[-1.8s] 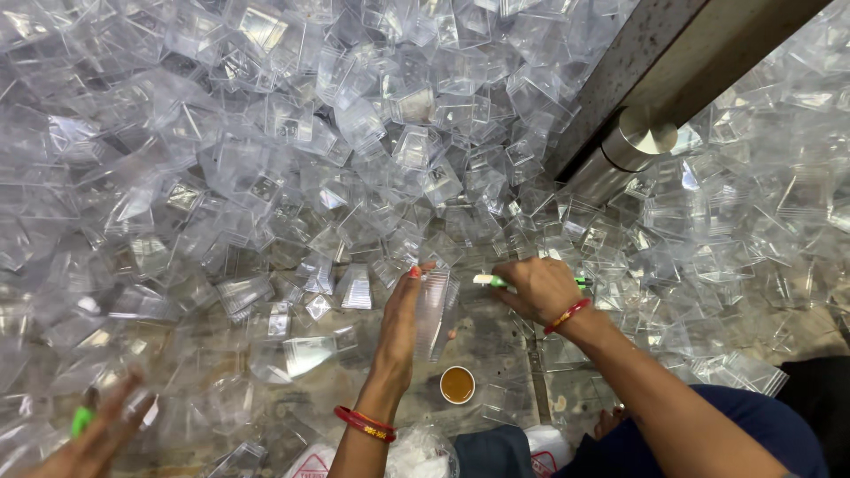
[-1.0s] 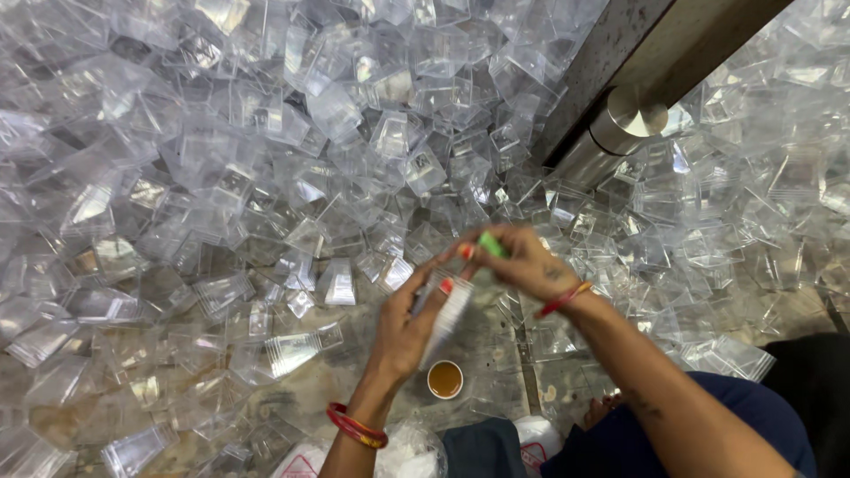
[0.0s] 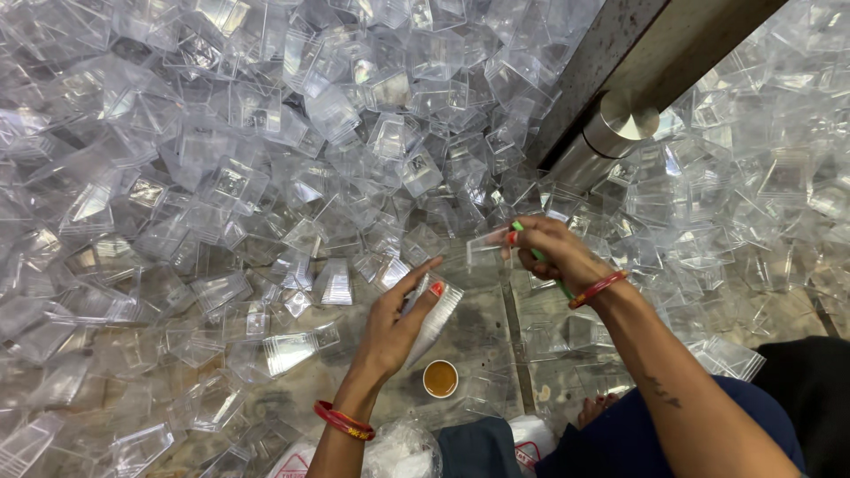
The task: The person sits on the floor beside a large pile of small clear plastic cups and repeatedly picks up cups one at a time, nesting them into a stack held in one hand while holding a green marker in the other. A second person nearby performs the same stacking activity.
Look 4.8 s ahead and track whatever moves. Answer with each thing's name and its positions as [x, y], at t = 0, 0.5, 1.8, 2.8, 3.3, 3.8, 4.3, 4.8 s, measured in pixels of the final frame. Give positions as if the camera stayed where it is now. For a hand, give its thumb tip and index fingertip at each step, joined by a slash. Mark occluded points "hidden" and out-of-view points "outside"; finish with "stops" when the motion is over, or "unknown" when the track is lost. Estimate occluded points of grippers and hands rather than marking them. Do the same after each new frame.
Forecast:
stack of clear plastic cups: [430, 316] [430, 308] [438, 291] [328, 280] [438, 303] [399, 287] [407, 291] [445, 312]
green marker-like cutter: [529, 243] [497, 238] [508, 251] [423, 277] [489, 257] [510, 323] [503, 271] [487, 273]
left hand: [438, 290]/[438, 258] [427, 283]/[431, 255] [438, 291]/[429, 245] [300, 261]/[291, 238] [432, 286]/[422, 247] [394, 265]/[382, 237] [402, 269]/[391, 239] [444, 293]/[434, 245]
right hand: [509, 241]/[492, 245] [469, 257]/[470, 231] [483, 256]/[468, 253] [417, 281]/[425, 275] [463, 261]/[451, 261] [509, 355]/[490, 309] [480, 302]/[485, 280] [482, 266]/[466, 259]

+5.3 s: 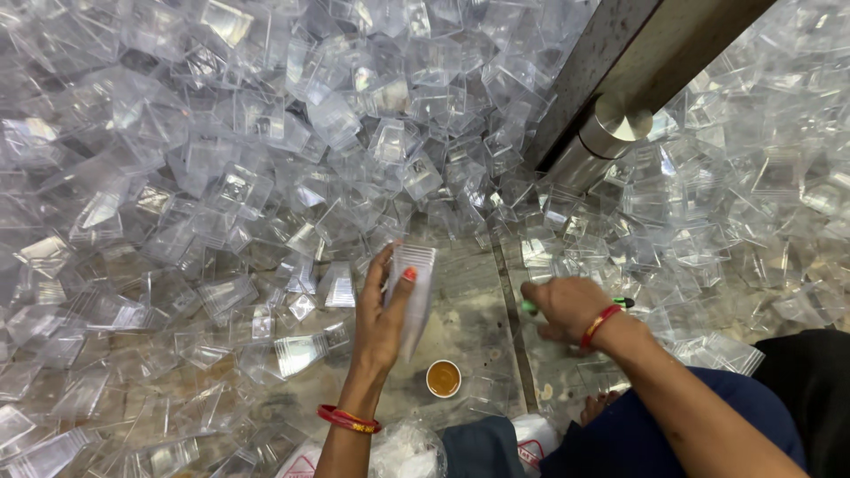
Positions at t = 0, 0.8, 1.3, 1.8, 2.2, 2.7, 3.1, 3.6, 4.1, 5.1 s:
stack of clear plastic cups: [410, 295] [443, 319] [449, 324] [432, 312] [434, 310] [462, 330] [459, 324] [447, 322] [443, 322] [415, 305]
green marker-like cutter: [531, 307] [514, 251] [524, 238] [558, 242] [555, 238] [543, 245] [533, 245] [527, 265] [526, 261] [538, 241]
left hand: [411, 275]/[399, 240] [447, 299]/[452, 264] [452, 303]/[455, 262] [434, 289]/[431, 250] [438, 289]/[433, 247] [471, 320]/[475, 275] [457, 308]/[462, 266] [429, 287]/[454, 275] [425, 283]/[453, 290] [393, 267]/[412, 255]
right hand: [535, 324]/[530, 289] [486, 261]/[473, 254] [507, 253]/[500, 243] [538, 264]/[563, 250] [556, 254]/[560, 237] [514, 272]/[509, 265] [500, 258]/[500, 262] [499, 283]/[486, 275] [495, 286]/[482, 273] [508, 256]/[501, 245]

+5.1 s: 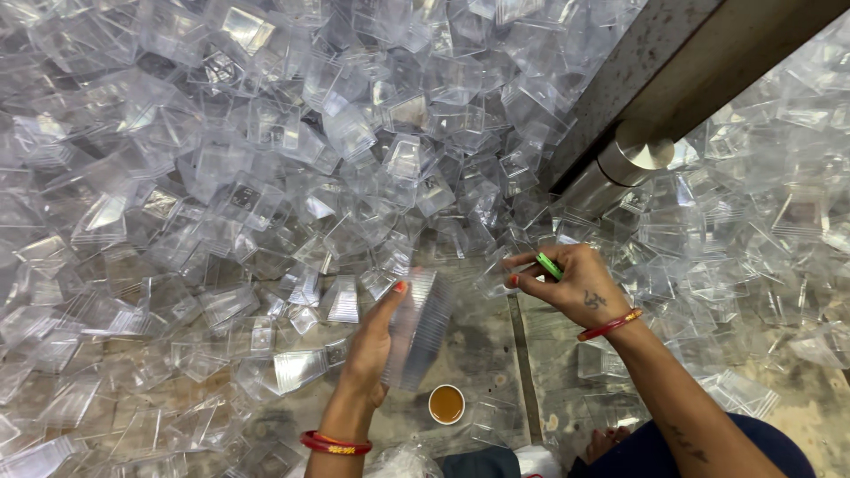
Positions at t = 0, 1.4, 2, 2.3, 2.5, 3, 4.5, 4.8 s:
stack of clear plastic cups: [418, 327] [442, 340] [442, 349] [442, 351] [440, 350] [433, 341] [419, 313] [410, 311]
green marker-like cutter: [549, 267] [513, 289] [498, 304] [497, 306] [498, 307] [507, 315] [468, 306] [452, 321]
left hand: [399, 286]/[418, 273] [419, 297]/[452, 283] [421, 305]/[462, 286] [420, 308]/[461, 287] [420, 309]/[459, 285] [414, 304]/[448, 276] [386, 281]/[399, 250] [379, 281]/[388, 248]
right hand: [517, 281]/[510, 268] [498, 301]/[499, 301] [493, 340]/[504, 322] [496, 336]/[502, 323] [490, 333]/[497, 327] [484, 317]/[488, 337] [479, 303]/[459, 321] [457, 325]/[450, 332]

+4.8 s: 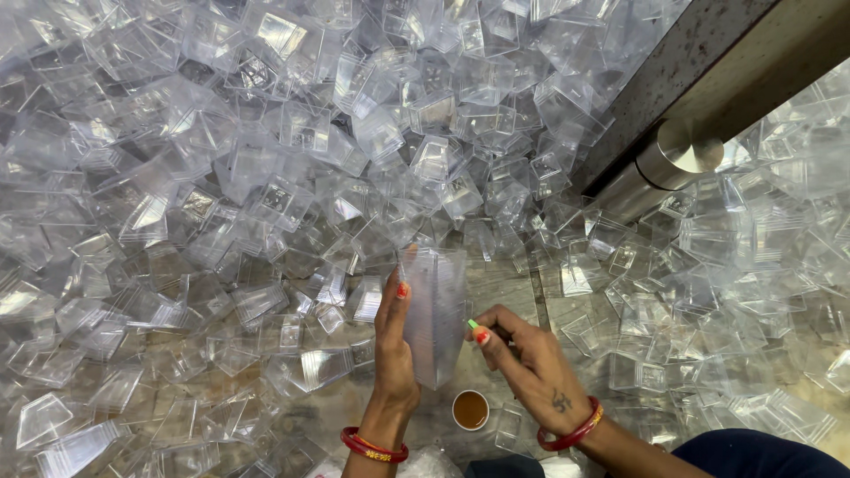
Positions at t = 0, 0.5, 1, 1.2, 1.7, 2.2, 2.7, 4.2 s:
stack of clear plastic cups: [433, 316] [427, 313] [416, 309] [417, 311] [420, 311] [424, 306] [430, 299] [484, 328]
green marker-like cutter: [475, 328] [469, 332] [483, 309] [478, 321] [469, 332] [501, 326] [492, 326] [600, 274]
left hand: [403, 286]/[412, 252] [399, 288]/[404, 251] [385, 292]/[390, 253] [386, 289]/[392, 252] [390, 290]/[395, 251] [392, 291]/[391, 254] [394, 297]/[392, 257] [511, 345]/[463, 258]
right hand: [480, 333]/[473, 339] [473, 338]/[472, 342] [481, 323]/[477, 331] [478, 325]/[473, 328] [472, 336]/[472, 337] [454, 366]/[475, 301] [449, 367]/[463, 296] [547, 272]/[586, 230]

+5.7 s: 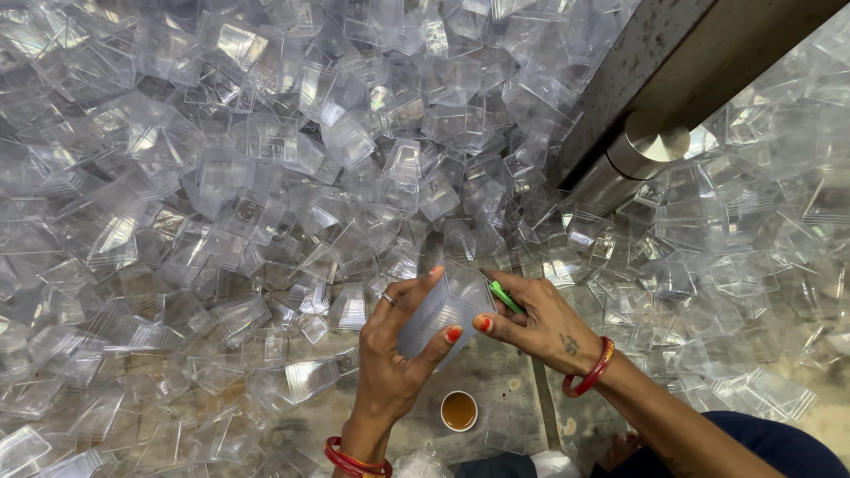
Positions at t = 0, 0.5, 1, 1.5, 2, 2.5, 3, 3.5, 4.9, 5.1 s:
stack of clear plastic cups: [441, 316] [434, 312] [432, 321] [444, 331] [450, 339] [454, 340] [450, 345] [430, 340] [426, 329] [450, 338]
green marker-like cutter: [503, 296] [504, 310] [521, 275] [496, 280] [505, 279] [513, 274] [519, 281] [544, 256] [568, 318] [585, 261]
left hand: [460, 334]/[435, 271] [455, 327]/[431, 269] [409, 295]/[421, 270] [427, 304]/[443, 289] [457, 328]/[457, 279] [457, 335]/[461, 287] [456, 339]/[462, 294] [431, 318]/[432, 278] [434, 313]/[421, 260] [464, 330]/[451, 269]
right hand: [478, 320]/[495, 317] [477, 313]/[490, 333] [484, 296]/[486, 257] [486, 285]/[464, 265] [485, 296]/[474, 286] [496, 290]/[484, 282] [495, 311]/[480, 281] [504, 301]/[507, 260] [578, 330]/[574, 318] [551, 286]/[544, 275]

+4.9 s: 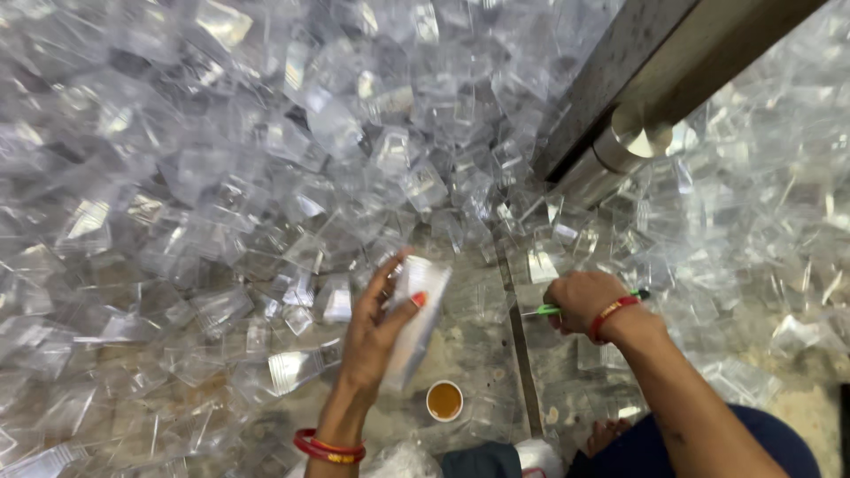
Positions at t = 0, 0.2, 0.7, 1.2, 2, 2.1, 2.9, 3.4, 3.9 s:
stack of clear plastic cups: [413, 319] [437, 328] [444, 334] [444, 355] [438, 350] [435, 346] [361, 397] outside hidden
green marker-like cutter: [551, 309] [569, 254] [521, 245] [491, 299] [497, 311] [498, 310] [503, 264] [512, 270] [528, 247]
left hand: [421, 303]/[408, 250] [450, 320]/[438, 259] [452, 341]/[449, 270] [424, 363]/[449, 294] [423, 359]/[446, 287] [423, 350]/[441, 279] [280, 378]/[362, 336] outside unknown
right hand: [561, 321]/[557, 310] [536, 277]/[529, 267] [520, 256]/[497, 282] [481, 371]/[487, 313] [480, 355]/[463, 317] [476, 345]/[466, 327] [481, 290]/[497, 254] [496, 291]/[501, 256] [487, 265]/[497, 254]

